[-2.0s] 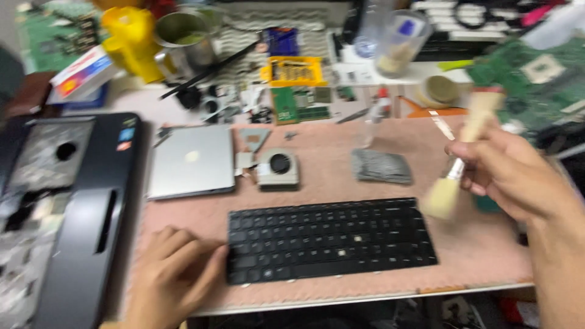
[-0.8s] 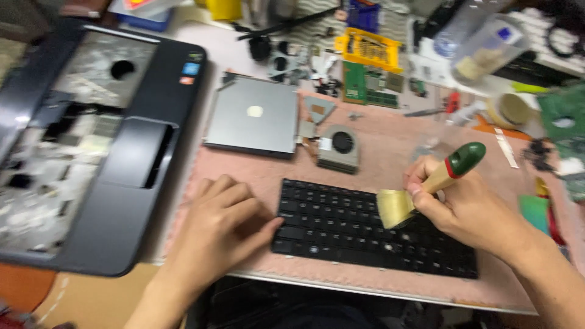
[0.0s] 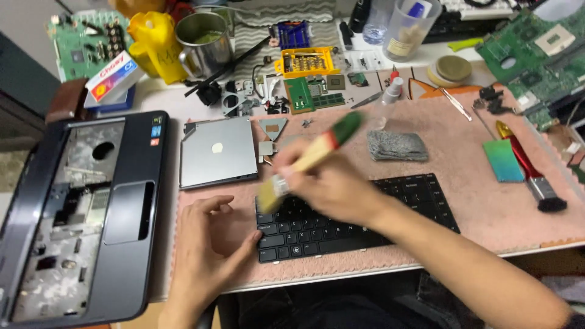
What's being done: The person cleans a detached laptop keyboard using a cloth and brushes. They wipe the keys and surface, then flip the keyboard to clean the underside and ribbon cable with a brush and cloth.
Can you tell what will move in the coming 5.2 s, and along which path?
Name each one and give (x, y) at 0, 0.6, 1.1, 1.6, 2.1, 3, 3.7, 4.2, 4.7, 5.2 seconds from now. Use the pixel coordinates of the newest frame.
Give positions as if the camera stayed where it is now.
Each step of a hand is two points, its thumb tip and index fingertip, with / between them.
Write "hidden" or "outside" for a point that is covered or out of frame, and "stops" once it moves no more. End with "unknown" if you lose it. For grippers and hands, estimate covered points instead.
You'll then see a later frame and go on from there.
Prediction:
wooden paintbrush with green tip: (309, 159) (366, 165) (471, 145) (275, 193) (397, 178) (298, 209) (482, 181) (329, 203) (433, 189) (471, 135)
left hand: (256, 236)/(228, 198) (238, 238)/(203, 190) (224, 242)/(202, 201) (256, 271)/(240, 182) (250, 260)/(238, 180) (257, 262)/(260, 180) (239, 263)/(243, 179) (265, 216)/(260, 183) (247, 215)/(247, 185) (250, 237)/(249, 191)
right hand: (280, 171)/(276, 177) (349, 174)/(351, 180) (443, 152)/(439, 158) (252, 199)/(255, 206) (376, 180)/(381, 190) (278, 217)/(279, 219) (459, 182)/(455, 190) (299, 214)/(291, 211) (408, 192)/(402, 198) (449, 122)/(440, 103)

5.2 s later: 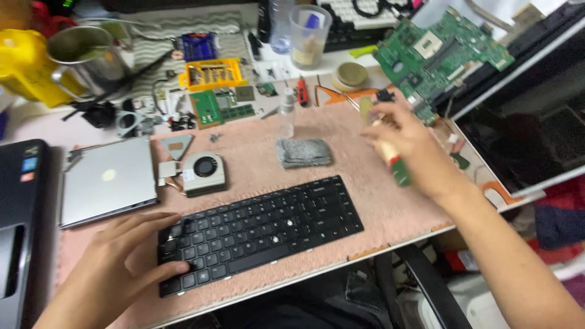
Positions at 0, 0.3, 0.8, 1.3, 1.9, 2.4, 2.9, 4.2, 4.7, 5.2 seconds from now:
black laptop keyboard with ribbon cable: (260, 234) (260, 234) (268, 210) (257, 184) (249, 187) (245, 202) (253, 232) stops
wooden paintbrush with green tip: (384, 143) (356, 160) (375, 165) stops
small clear spray bottle: (287, 112) (287, 112) (287, 112) (287, 112) (287, 112) (287, 112) (314, 127) (265, 182) (305, 101) (314, 99)
left hand: (186, 271)/(180, 220) (165, 250)/(156, 213) (166, 233)/(167, 206) (128, 208)/(118, 176) (133, 236)/(105, 205) (194, 238)/(188, 214) (198, 191)/(197, 185) (186, 174)/(185, 172) (198, 181)/(194, 181) (200, 181)/(195, 179)
right hand: (366, 132)/(359, 113) (367, 167)/(340, 149) (348, 190)/(337, 164) (357, 158)/(352, 135) (354, 189)/(350, 188) (326, 147)/(324, 127) (323, 119)/(312, 89) (270, 190)/(260, 150) (299, 108)/(309, 78) (426, 175)/(434, 151)

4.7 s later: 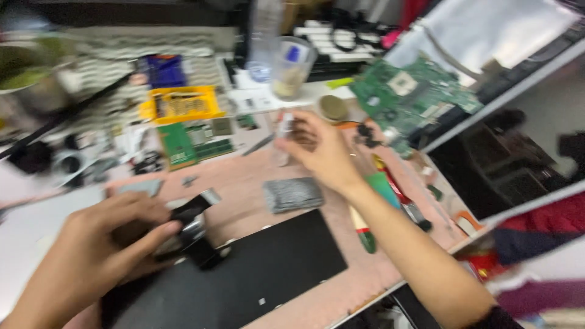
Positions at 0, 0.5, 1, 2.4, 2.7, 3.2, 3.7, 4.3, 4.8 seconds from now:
red and gold paintbrush: (399, 192) (399, 192) (411, 158) (376, 201) (386, 211) (392, 221) (388, 230) (368, 214) (338, 197)
left hand: (173, 230)/(168, 229) (172, 225)/(166, 223) (181, 221)/(176, 221) (180, 223)/(175, 218) (179, 221)/(173, 218) (172, 215)/(169, 212) (174, 214)/(170, 212) (177, 214)/(172, 212) (183, 217)/(175, 214)
right hand: (278, 145)/(285, 115) (393, 199)/(396, 176) (368, 192)/(364, 188) (326, 224)/(322, 230) (333, 232)/(325, 230) (351, 233)/(351, 230) (326, 250)/(333, 261) (321, 224)/(321, 226) (311, 225)/(305, 228)

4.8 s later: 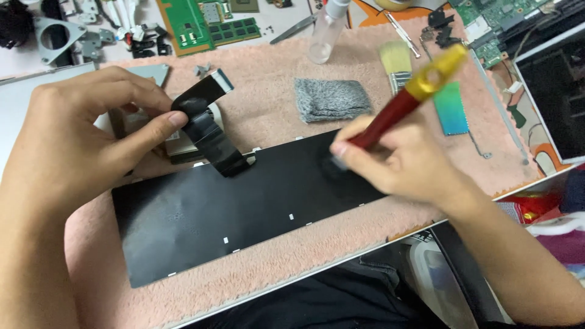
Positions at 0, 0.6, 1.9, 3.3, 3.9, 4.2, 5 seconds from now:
red and gold paintbrush: (395, 110) (371, 123) (397, 172) (336, 121) (294, 125) (289, 137) (334, 150)
left hand: (180, 119)/(171, 114) (180, 118)/(165, 119) (181, 115)/(169, 118) (177, 107)/(171, 112) (196, 78)/(181, 83) (190, 84)/(176, 90) (182, 90)/(174, 94)
right hand: (339, 150)/(331, 153) (303, 150)/(297, 151) (313, 190)/(307, 183) (272, 156)/(270, 157) (232, 171)/(240, 178) (222, 182)/(225, 182) (273, 195)/(277, 196)

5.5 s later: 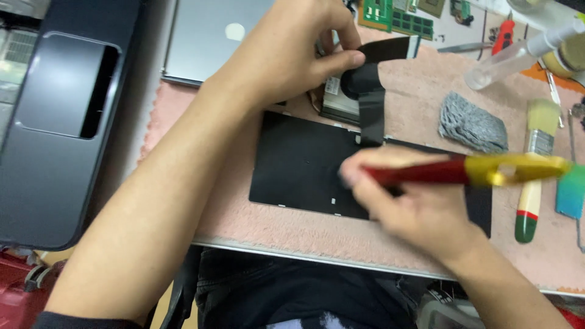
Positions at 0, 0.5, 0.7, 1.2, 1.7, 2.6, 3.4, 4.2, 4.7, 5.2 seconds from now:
red and gold paintbrush: (450, 172) (421, 156) (413, 118) (408, 105) (360, 93) (361, 130) (386, 152) (357, 126) (324, 188) (538, 207)
left hand: (360, 58)/(351, 55) (356, 62)/(345, 59) (357, 64)/(345, 65) (355, 67)/(342, 65) (355, 67)/(346, 65) (363, 64)/(352, 59) (362, 68)/(353, 62) (371, 74)/(363, 66) (376, 67)/(367, 67) (378, 67)/(365, 70)
right hand: (349, 174)/(347, 176) (336, 180)/(337, 177) (325, 132)/(325, 131) (329, 138)/(330, 145) (280, 129)/(282, 124) (290, 167)/(291, 166) (316, 177)/(315, 168) (311, 150)/(311, 154) (295, 215)/(293, 203) (445, 194)/(440, 174)

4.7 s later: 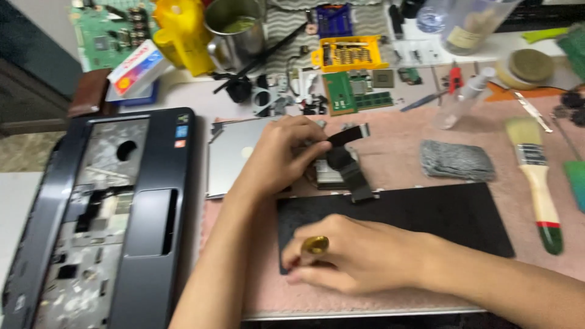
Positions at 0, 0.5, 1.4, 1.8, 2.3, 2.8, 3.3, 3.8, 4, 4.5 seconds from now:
red and gold paintbrush: (310, 251) (503, 221) (428, 191) (441, 203) (401, 236) (407, 227) (443, 180) (493, 173) (497, 189) (500, 182)
left hand: (330, 145)/(325, 146) (330, 146)/(323, 149) (329, 151)/(326, 155) (337, 180)/(333, 179) (324, 141)/(321, 144) (332, 146)/(335, 149) (343, 156)/(341, 181) (337, 148)/(332, 166) (352, 148)/(345, 166) (373, 176)/(382, 142)
right hand: (289, 280)/(289, 270) (422, 229)/(413, 211) (368, 206)/(372, 193) (362, 206)/(364, 192) (349, 230)/(343, 213) (347, 226)/(345, 208) (361, 182)/(361, 170) (411, 146)/(406, 142) (405, 166)/(404, 151) (418, 163)/(414, 163)

